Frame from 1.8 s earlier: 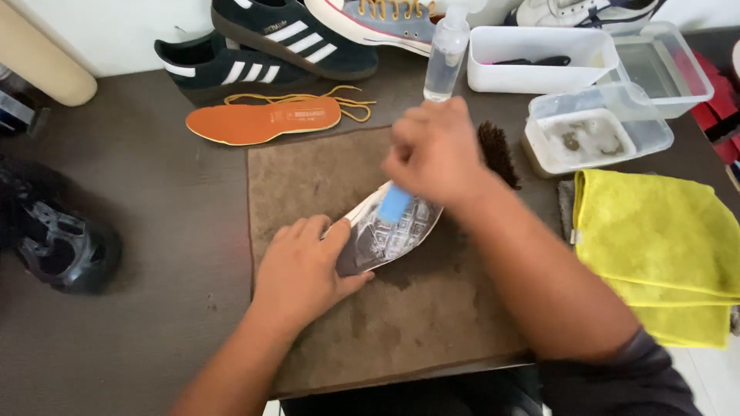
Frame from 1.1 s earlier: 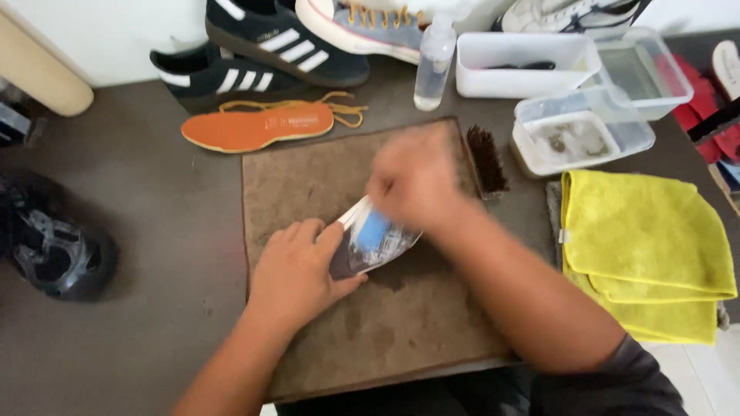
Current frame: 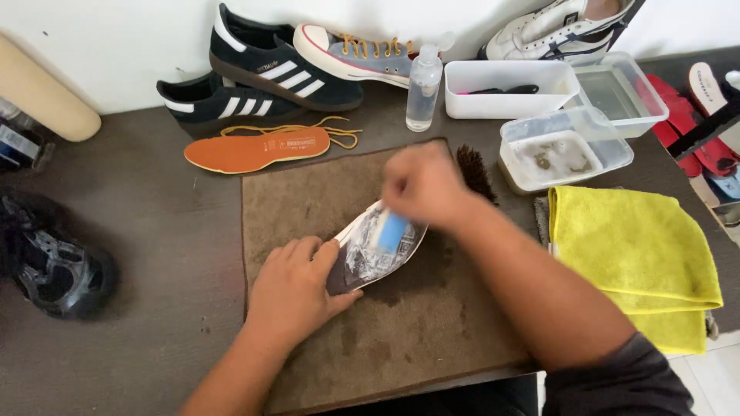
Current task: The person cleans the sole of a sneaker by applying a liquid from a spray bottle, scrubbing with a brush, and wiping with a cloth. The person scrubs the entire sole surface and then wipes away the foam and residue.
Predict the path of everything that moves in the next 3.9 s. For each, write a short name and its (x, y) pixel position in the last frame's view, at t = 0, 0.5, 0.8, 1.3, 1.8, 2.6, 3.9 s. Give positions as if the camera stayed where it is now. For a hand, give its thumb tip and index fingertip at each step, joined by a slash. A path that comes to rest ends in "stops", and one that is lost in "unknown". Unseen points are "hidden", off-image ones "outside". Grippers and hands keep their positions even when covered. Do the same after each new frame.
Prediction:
blue scrub brush: (393, 230) (380, 222) (389, 222) (402, 244) (383, 250) (415, 229) (431, 212)
right hand: (387, 187)/(402, 193) (380, 175)/(396, 182) (391, 177)/(408, 188) (394, 197)/(416, 203) (382, 198)/(399, 209) (411, 183)/(434, 191) (425, 170)/(437, 172)

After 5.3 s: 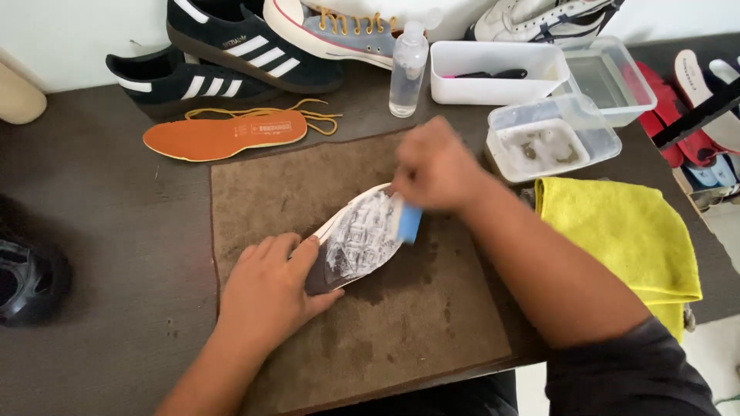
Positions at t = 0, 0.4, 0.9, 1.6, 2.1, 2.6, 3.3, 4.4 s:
blue scrub brush: (408, 221) (397, 251) (406, 198) (389, 205) (401, 234) (410, 219) (403, 244) (400, 259)
right hand: (408, 167)/(419, 172) (381, 205)/(400, 207) (405, 149)/(423, 153) (387, 154)/(401, 160) (393, 183)/(409, 190) (413, 167)/(426, 175) (401, 193)/(417, 203) (389, 208)/(411, 214)

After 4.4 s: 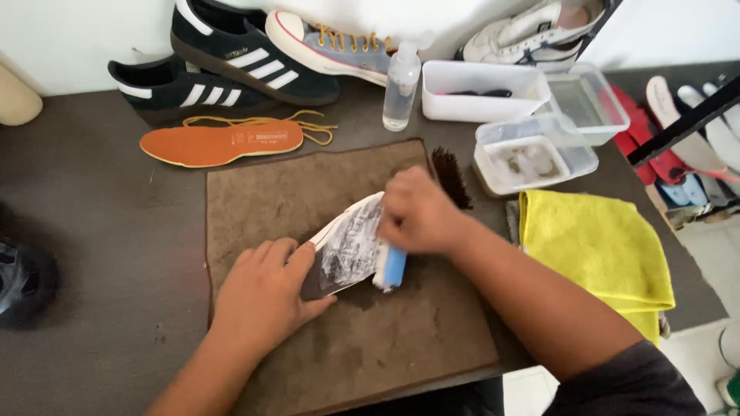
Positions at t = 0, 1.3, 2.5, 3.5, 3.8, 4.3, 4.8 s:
blue scrub brush: (393, 265) (383, 272) (392, 213) (388, 217) (393, 216) (384, 268) (394, 230)
right hand: (383, 215)/(405, 221) (375, 222)/(391, 227) (389, 160)/(408, 173) (379, 164)/(401, 173) (391, 165)/(410, 176) (373, 216)/(392, 225) (397, 179)/(413, 189)

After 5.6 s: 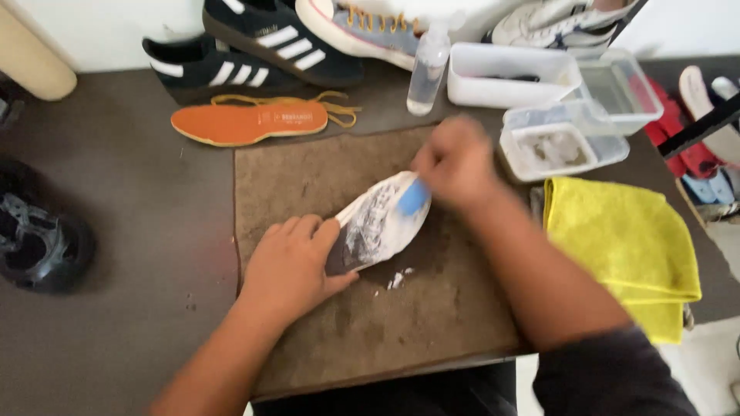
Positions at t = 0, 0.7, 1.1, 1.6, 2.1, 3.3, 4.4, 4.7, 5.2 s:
blue scrub brush: (414, 196) (395, 204) (374, 232) (391, 209) (401, 184) (377, 256) (379, 242) (374, 258) (410, 205)
right hand: (423, 147)/(444, 163) (400, 152)/(418, 167) (373, 179)/(393, 192) (388, 164)/(407, 173) (412, 140)/(426, 151) (365, 210)/(391, 216) (383, 197)/(406, 204) (376, 213)/(400, 222) (421, 161)/(440, 176)

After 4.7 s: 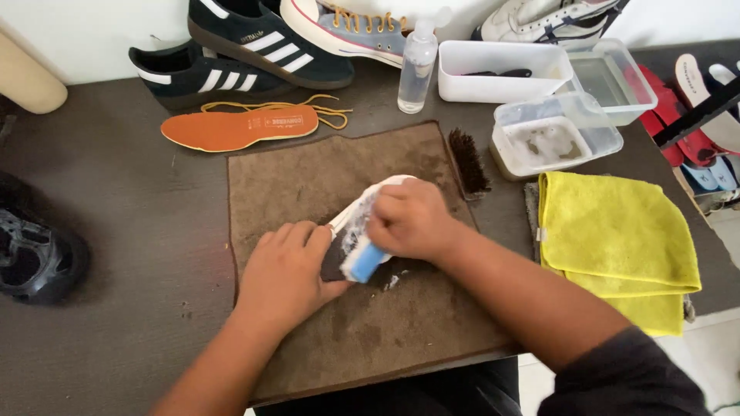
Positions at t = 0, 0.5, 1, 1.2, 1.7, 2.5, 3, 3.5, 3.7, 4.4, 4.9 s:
blue scrub brush: (367, 261) (401, 206) (427, 187) (401, 191) (406, 179) (381, 243) (398, 221) (405, 195) (360, 247) (367, 234) (413, 199)
right hand: (367, 215)/(391, 224) (411, 161)/(431, 175) (447, 139)/(439, 176) (424, 200)/(415, 183) (410, 196)/(424, 159) (388, 263)/(385, 214) (404, 238)/(404, 201) (410, 212)/(414, 168) (368, 262)/(360, 215) (375, 253)/(370, 205) (415, 216)/(425, 175)

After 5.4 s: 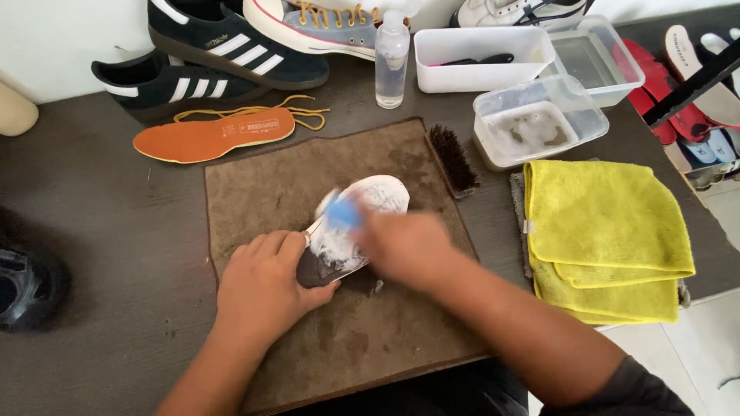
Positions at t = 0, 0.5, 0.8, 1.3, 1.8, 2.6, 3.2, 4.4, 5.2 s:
blue scrub brush: (345, 214) (363, 242) (345, 249) (379, 208) (331, 242) (367, 246) (402, 205) (357, 250) (343, 239)
right hand: (354, 240)/(356, 209) (375, 257)/(360, 212) (354, 266)/(343, 223) (386, 228)/(380, 191) (343, 261)/(332, 217) (374, 263)/(360, 220) (410, 223)/(405, 180) (369, 265)/(359, 223) (355, 255)/(343, 213)

